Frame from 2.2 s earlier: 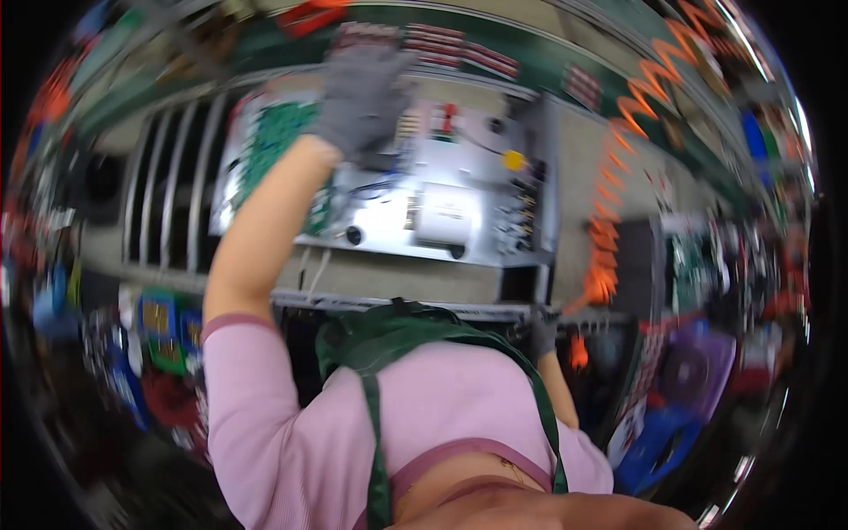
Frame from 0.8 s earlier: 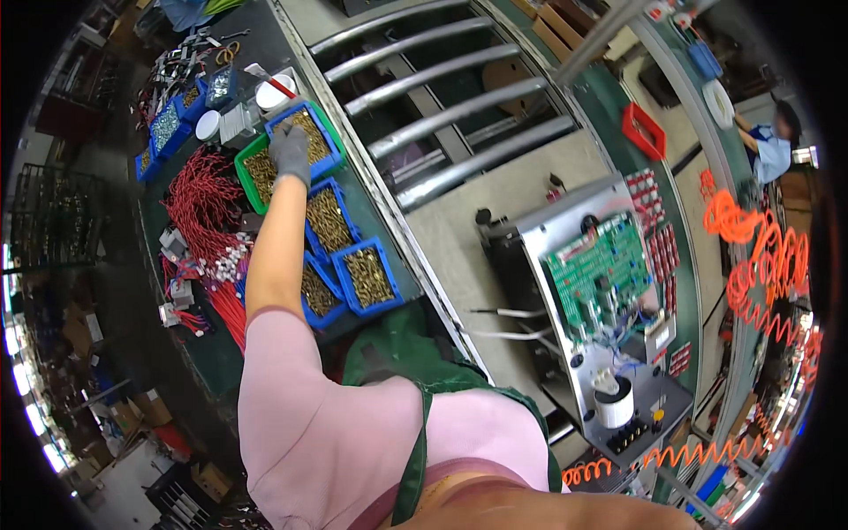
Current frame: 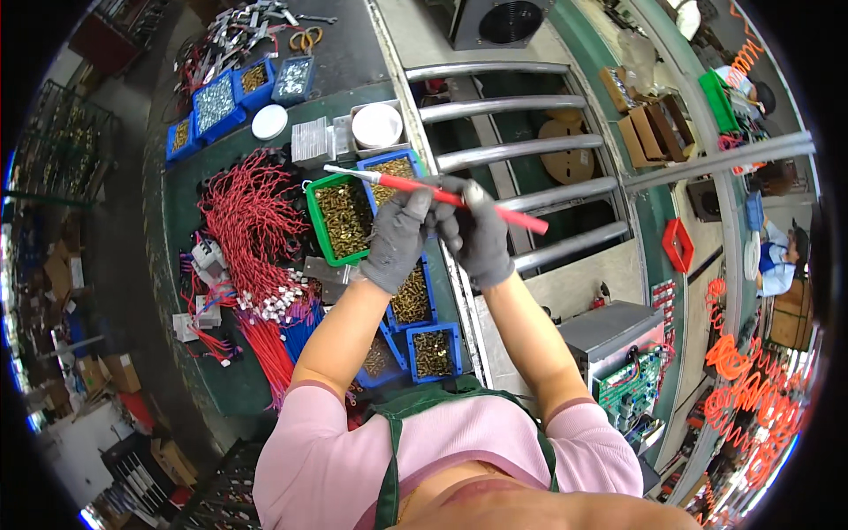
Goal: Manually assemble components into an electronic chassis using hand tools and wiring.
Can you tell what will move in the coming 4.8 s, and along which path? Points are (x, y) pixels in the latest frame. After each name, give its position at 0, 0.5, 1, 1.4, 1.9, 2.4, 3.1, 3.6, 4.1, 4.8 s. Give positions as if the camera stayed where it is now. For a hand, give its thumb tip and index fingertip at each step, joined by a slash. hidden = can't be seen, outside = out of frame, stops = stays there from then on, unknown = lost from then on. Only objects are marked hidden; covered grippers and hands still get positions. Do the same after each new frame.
red-handled brush: (437, 195) (396, 109) (385, 74) (344, 91) (325, 114) (461, 198) (679, 526) (670, 517) (659, 501) (660, 496)
left hand: (423, 190)/(437, 186) (374, 166)/(363, 153) (373, 164)/(365, 153) (373, 164)/(364, 154) (374, 166)/(365, 154) (394, 180)/(382, 176) (636, 338)/(645, 316) (628, 476)/(640, 478) (592, 494)/(608, 492) (587, 490)/(598, 491)
right hand: (476, 189)/(445, 181) (381, 117)/(392, 119) (376, 84)/(399, 95) (358, 114)/(370, 104) (356, 126)/(352, 122) (438, 167)/(439, 159) outside/(684, 519) (677, 508)/(677, 498) (650, 473)/(642, 467) (648, 467)/(642, 465)

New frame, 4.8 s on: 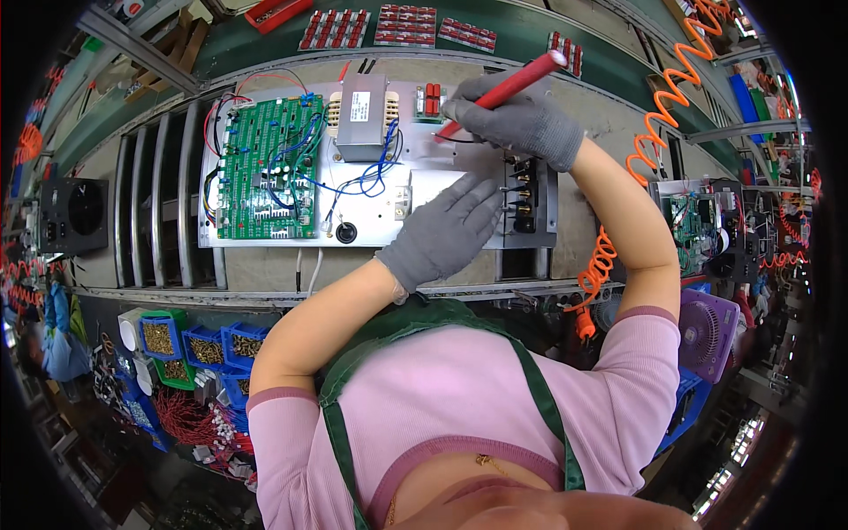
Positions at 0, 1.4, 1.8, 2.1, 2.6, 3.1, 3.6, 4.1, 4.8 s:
red-handled brush: (493, 97) (319, 43) (202, 98) (225, 96) (336, 61) (548, 111) (595, 128) (549, 131) (528, 122)
translucent insulating sheet: hidden hidden (217, 382) (213, 379) (207, 382) (303, 187) (441, 139) (445, 153) (447, 150)
left hand: (477, 232)/(496, 209) (227, 300)/(224, 295) (219, 382)/(195, 388) (219, 385)/(206, 384) (208, 387)/(204, 391) (286, 228)/(270, 198) (412, 134)/(417, 122) (419, 142)/(421, 141) (480, 209)/(448, 165)
right hand: (452, 106)/(459, 115) (296, 49)/(265, 27) (219, 123)/(201, 116) (247, 120)/(221, 115) (369, 111)/(342, 100) (517, 136)/(504, 112) (561, 150)/(566, 133) (525, 167)/(523, 142) (509, 172)/(506, 142)

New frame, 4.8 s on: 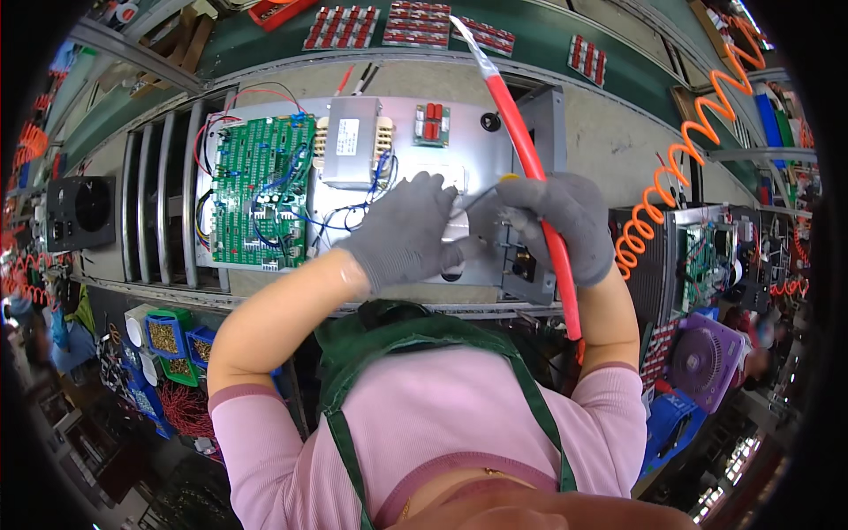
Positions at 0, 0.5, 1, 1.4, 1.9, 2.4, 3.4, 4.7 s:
red-handled brush: (533, 166) (521, 148) (479, 105) (110, 325) (113, 320) (140, 304) (135, 287) (114, 288)
rectifier module with red and blue wires and breaker: (208, 447) (208, 447) (208, 447) (208, 447) (208, 447) (208, 447) (208, 447) (196, 468)
left hand: (476, 249)/(446, 195) (480, 256)/(464, 207) (323, 270)/(323, 265) (222, 344)/(211, 336) (192, 362)/(186, 358) (192, 360)/(187, 355) (197, 358)/(194, 353) (206, 461)/(199, 475)
right hand: (507, 220)/(503, 193) (505, 209)/(502, 186) (463, 185)/(452, 101) (133, 348)/(113, 320) (108, 326)/(115, 326) (133, 301)/(137, 308) (127, 283)/(132, 290) (102, 275)/(109, 285)

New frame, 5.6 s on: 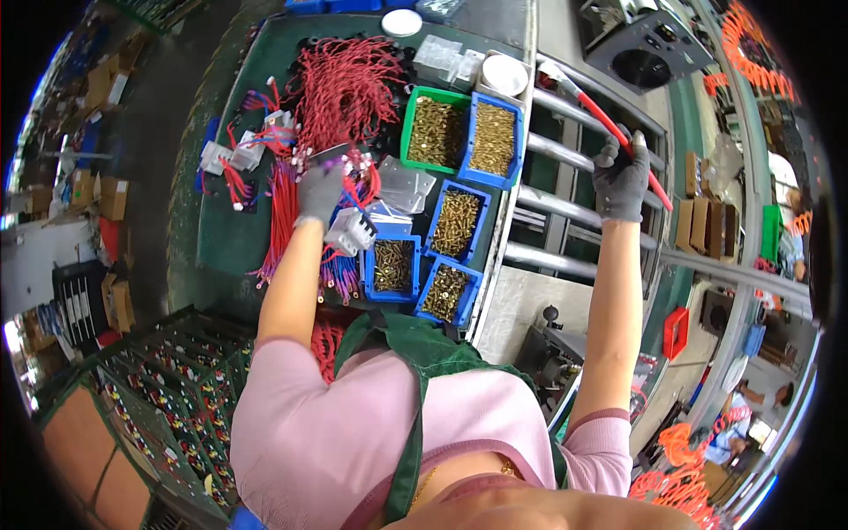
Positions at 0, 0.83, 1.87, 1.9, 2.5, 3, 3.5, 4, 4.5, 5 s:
red-handled brush: (610, 126) (615, 252) (633, 267) (639, 270) (614, 292) (607, 285) (638, 163) (571, 74) (560, 80) (549, 85)
rectifier module with red and blue wires and breaker: (338, 185) (378, 177) (409, 201) (406, 204) (407, 209) (413, 212) (394, 203) (371, 202) (366, 183) (378, 167)
left hand: (339, 163)/(334, 169) (385, 192)/(384, 167) (398, 209)/(409, 186) (398, 209)/(409, 186) (413, 230)/(420, 183) (418, 226)/(424, 190) (404, 216)/(404, 186) (386, 207)/(387, 187) (371, 213)/(373, 175) (367, 195)/(361, 175)
right hand: (640, 135)/(620, 127) (641, 208)/(598, 194) (579, 213)/(560, 206) (580, 215)/(562, 209) (554, 247)/(538, 232) (553, 249)/(533, 236) (604, 152)/(596, 128) (534, 94)/(533, 90) (475, 242)/(468, 240) (383, 271)/(387, 266)

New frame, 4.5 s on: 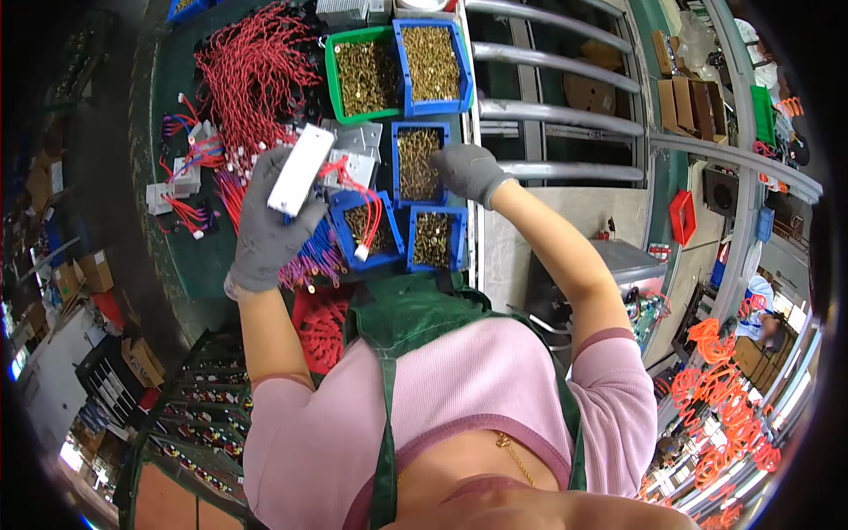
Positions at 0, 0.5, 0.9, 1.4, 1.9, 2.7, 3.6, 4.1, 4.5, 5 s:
rectifier module with red and blue wires and breaker: (301, 170) (307, 149) (307, 169) (308, 188) (334, 181) (337, 179) (606, 185) (709, 381) (650, 425) (625, 421)
left hand: (317, 201)/(304, 158) (305, 184)/(291, 165) (294, 199)/(300, 173) (274, 173)/(304, 165) (315, 179)/(302, 146) (313, 169)/(337, 152) (665, 215)/(672, 114) (726, 412)/(744, 375) (658, 427)/(662, 419) (629, 421)/(644, 419)
right hand: (446, 179)/(438, 179) (364, 236)/(365, 230) (362, 238)/(365, 235) (366, 236)/(357, 222) (376, 225)/(365, 219) (354, 246)/(356, 241) (603, 429)/(607, 423) (595, 406)/(593, 398) (598, 425)/(599, 422) (611, 440)/(616, 436)

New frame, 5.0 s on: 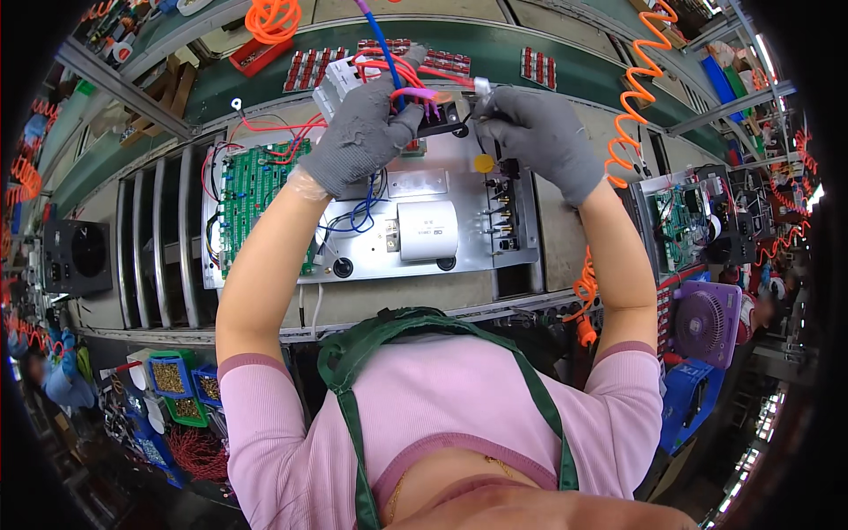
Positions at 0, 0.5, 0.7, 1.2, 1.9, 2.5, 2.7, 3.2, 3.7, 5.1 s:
rectifier module with red and blue wires and breaker: (424, 114) (429, 126) (427, 128) (432, 129) (435, 134) (431, 137) (430, 136) (420, 139) (416, 153) (402, 145)
left hand: (418, 109)/(420, 62) (422, 111)/(423, 78) (420, 115)/(420, 68) (415, 116)/(412, 76) (421, 120)/(422, 76) (415, 100)/(422, 92) (412, 95)/(426, 94) (416, 78)/(435, 78) (435, 69)/(446, 103) (424, 94)/(409, 89)
right hand: (487, 127)/(481, 114) (478, 123)/(460, 110) (478, 121)/(465, 107) (486, 114)/(467, 95) (470, 130)/(460, 117) (472, 128)/(458, 115) (480, 121)/(458, 104) (456, 133)/(438, 113) (439, 158)/(413, 142) (476, 194)/(477, 191)

